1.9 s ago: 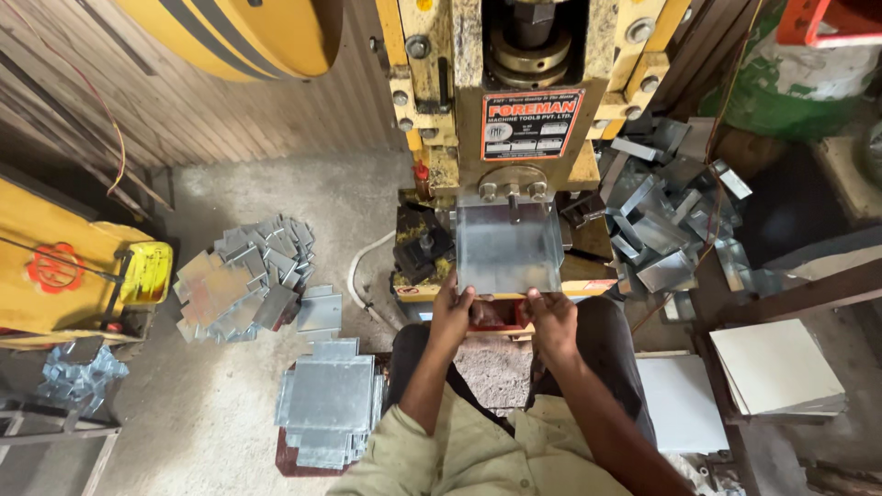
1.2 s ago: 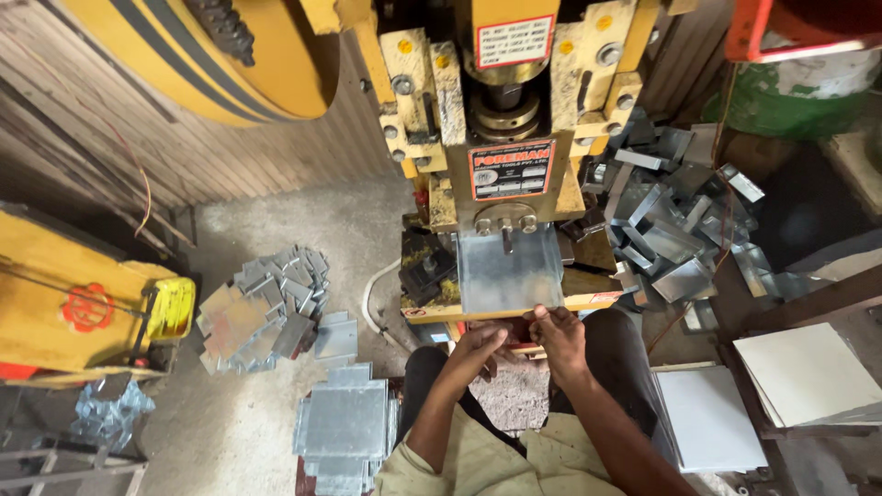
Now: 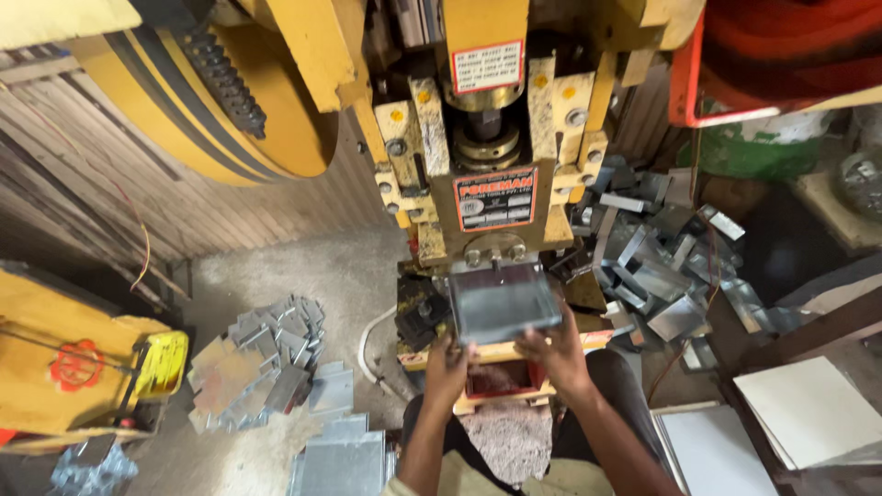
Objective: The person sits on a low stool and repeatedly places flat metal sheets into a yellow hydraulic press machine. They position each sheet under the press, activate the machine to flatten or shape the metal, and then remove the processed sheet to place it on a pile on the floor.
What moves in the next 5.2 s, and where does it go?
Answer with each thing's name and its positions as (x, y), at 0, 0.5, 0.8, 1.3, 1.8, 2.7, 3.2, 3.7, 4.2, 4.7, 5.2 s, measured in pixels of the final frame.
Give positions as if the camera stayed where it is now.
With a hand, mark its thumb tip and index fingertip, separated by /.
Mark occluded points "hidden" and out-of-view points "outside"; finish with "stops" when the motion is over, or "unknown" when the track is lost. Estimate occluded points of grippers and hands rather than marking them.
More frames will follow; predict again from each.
galvanized metal sheet: (504, 302) (499, 287) (505, 280) (519, 338) (652, 197) hidden hidden hidden hidden hidden hidden
galvanized metal sheet: (342, 466) (342, 466) (342, 466) (342, 466) (342, 466) (340, 467) (340, 482) (338, 481) (340, 473) (311, 421) (494, 383)
left hand: (471, 339)/(458, 323) (465, 323)/(451, 304) (467, 316)/(443, 302) (496, 403)/(471, 362) (401, 424)/(401, 417) (356, 462)/(306, 446) (340, 493)/(296, 490) (325, 489)/outside outside/(361, 461) (275, 460)/(266, 446) (479, 417)/(498, 404)
right hand: (530, 333)/(556, 298) (529, 318)/(553, 287) (527, 310)/(558, 278) (579, 327)/(571, 327) (704, 261)/(657, 248) (508, 394)/(491, 401) (520, 389)/(503, 394) (512, 395)/(497, 401) (517, 398)/(503, 402) (505, 395)/(497, 400) (599, 344)/(558, 341)

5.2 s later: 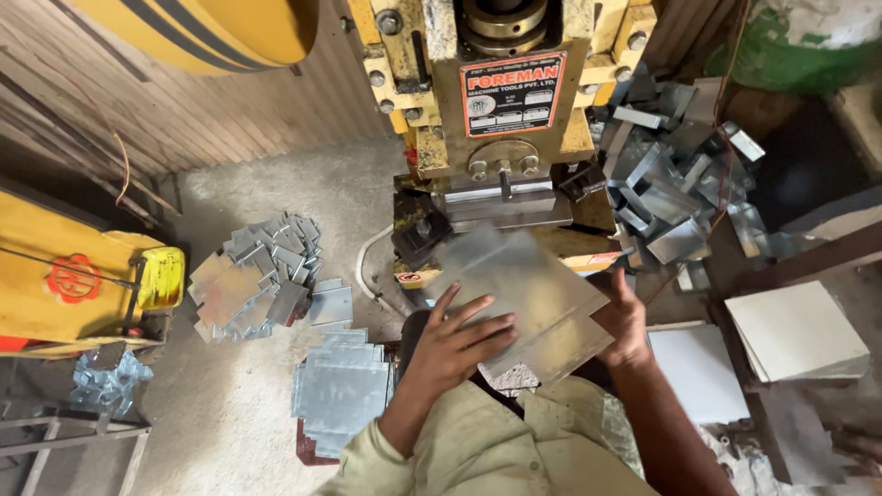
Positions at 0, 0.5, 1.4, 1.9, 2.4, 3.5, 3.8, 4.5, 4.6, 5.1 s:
galvanized metal sheet: (521, 303) (520, 251) (528, 233) (521, 255) (525, 242) (539, 230) (518, 227) (516, 225) (518, 230) (526, 214)
left hand: (486, 343)/(507, 331) (463, 286)/(468, 282) (444, 262)/(477, 258) (507, 293)/(518, 290) (470, 281)/(474, 271) (473, 269)/(499, 261) (479, 266)/(473, 256) (485, 280)/(489, 268) (501, 301)/(513, 296) (524, 243)/(520, 265)
right hand: (613, 276)/(570, 272) (582, 272)/(574, 252) (592, 222)/(575, 223) (580, 322)/(557, 320) (575, 273)/(583, 248) (593, 243)/(587, 234) (535, 273)/(522, 280) (526, 267)/(513, 276) (528, 269)/(518, 276) (585, 245)/(548, 253)

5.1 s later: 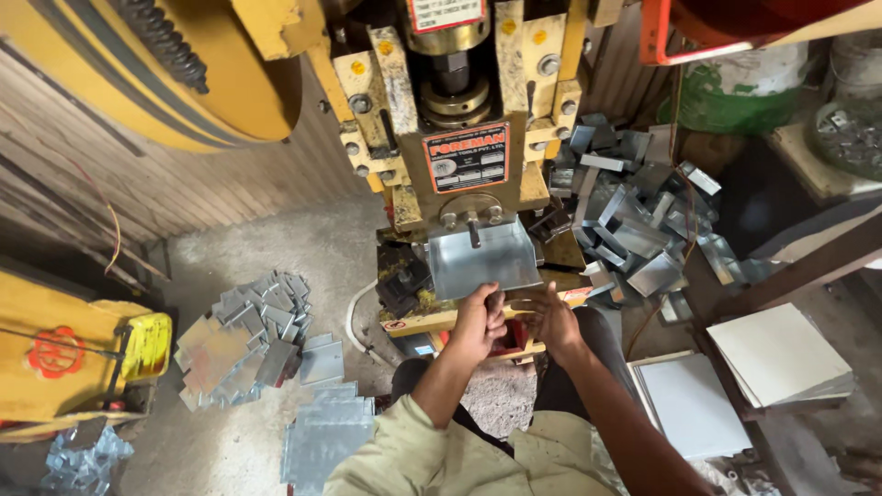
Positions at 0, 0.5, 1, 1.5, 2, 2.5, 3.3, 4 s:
galvanized metal sheet: (482, 259) (471, 310) (485, 259) (479, 256) (486, 260) (568, 311) hidden hidden
galvanized metal sheet: (328, 449) (328, 449) (328, 449) (328, 449) (328, 449) (328, 449) (337, 461) (348, 456)
left hand: (494, 284)/(492, 306) (407, 303)/(437, 308) (455, 293)/(436, 267) (451, 292)/(428, 289) (480, 309)/(433, 265) (475, 425)/(474, 388) (356, 466)/(304, 476) (334, 458)/(326, 466)
right hand: (553, 282)/(520, 292) (526, 298)/(516, 280) (508, 289)/(530, 253) (507, 283)/(526, 257) (503, 278)/(528, 244) (627, 326)/(606, 321) (482, 365)/(471, 381) (474, 386)/(462, 398)

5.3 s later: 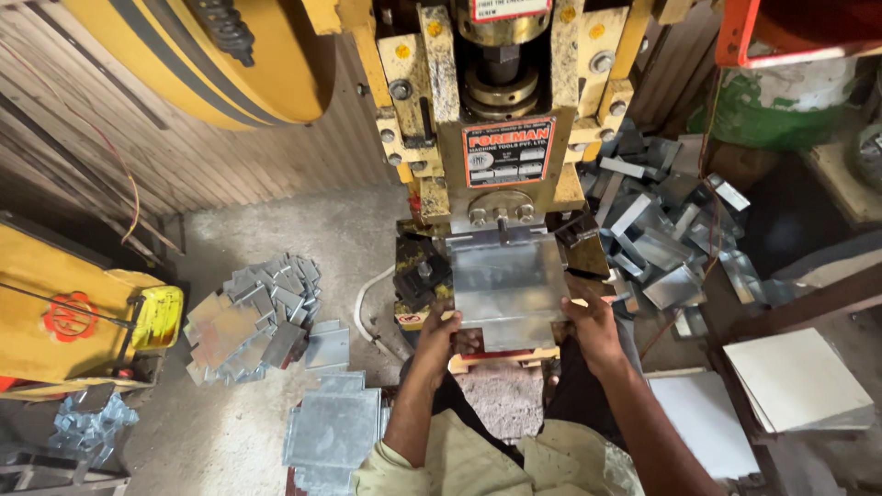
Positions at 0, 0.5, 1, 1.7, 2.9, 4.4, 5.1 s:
galvanized metal sheet: (507, 287) (508, 263) (539, 287) (514, 285) (511, 261) (504, 277) (502, 253)
left hand: (457, 312)/(459, 304) (428, 300)/(462, 304) (472, 339)/(513, 314) (463, 325)/(459, 316) (445, 296)/(479, 293) (479, 310)/(465, 293) (504, 278)/(516, 299)
right hand: (563, 303)/(565, 281) (592, 275)/(568, 276) (553, 342)/(538, 336) (567, 314)/(572, 285) (579, 259)/(563, 252) (524, 312)/(518, 320) (542, 307)/(530, 313)

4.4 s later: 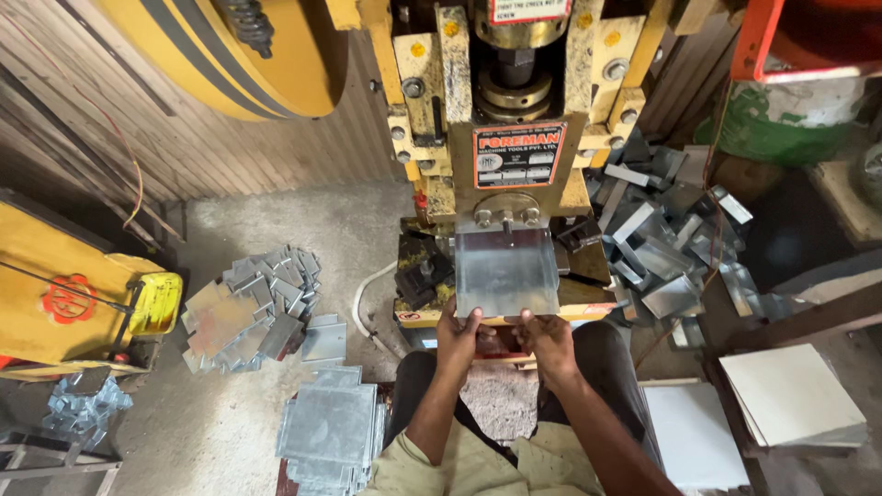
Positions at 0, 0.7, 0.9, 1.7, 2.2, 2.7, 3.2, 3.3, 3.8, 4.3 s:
galvanized metal sheet: (506, 274) (505, 249) (500, 251) (503, 259) (504, 251) (507, 250) (600, 309) (661, 270) hidden hidden
left hand: (479, 306)/(466, 288) (506, 275)/(517, 296) (513, 275)/(515, 288) (473, 303)/(449, 270) (471, 284)/(452, 269) (489, 287)/(457, 243) (476, 413)/(475, 377) (451, 410)/(451, 380) (395, 403)/(375, 377) (342, 433)/(284, 413)
right hand: (524, 310)/(518, 317) (543, 305)/(531, 310) (562, 294)/(535, 300) (523, 295)/(553, 261) (530, 283)/(553, 258) (535, 264)/(550, 241) (651, 347)/(622, 329) (697, 321)/(663, 297) (624, 285)/(598, 301) (458, 372)/(438, 385)

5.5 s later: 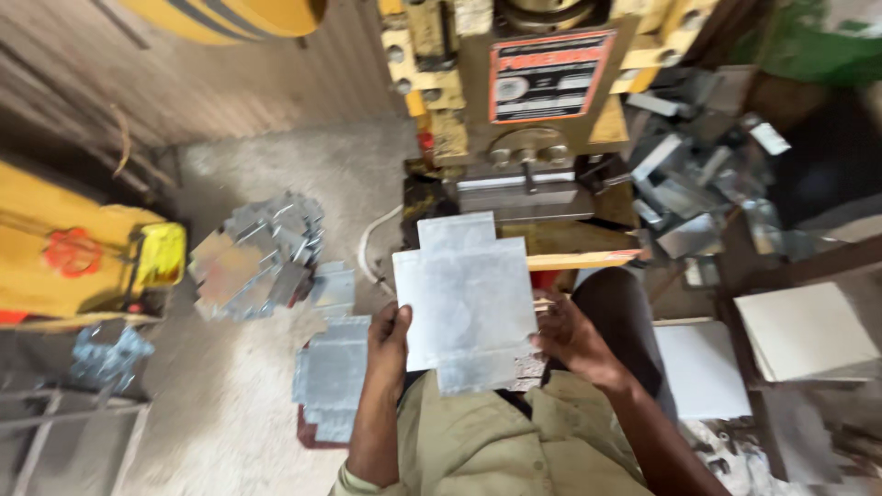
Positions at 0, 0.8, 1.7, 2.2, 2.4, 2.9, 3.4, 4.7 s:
galvanized metal sheet: (464, 302) (552, 235) (552, 218) (567, 225) (573, 222) (570, 244) (556, 225) (588, 210)
left hand: (407, 311)/(414, 304) (480, 266)/(472, 244) (467, 248)/(512, 247) (513, 285)/(563, 276) (537, 290)/(571, 274) (524, 280)/(541, 269) (484, 270)/(481, 262) (487, 252)/(520, 244)
right hand: (531, 338)/(534, 296) (606, 258)/(601, 238) (610, 206)/(598, 206) (631, 220)/(599, 218) (611, 208)/(600, 204) (621, 338)/(597, 337) (600, 262)/(587, 253) (627, 221)/(618, 212)

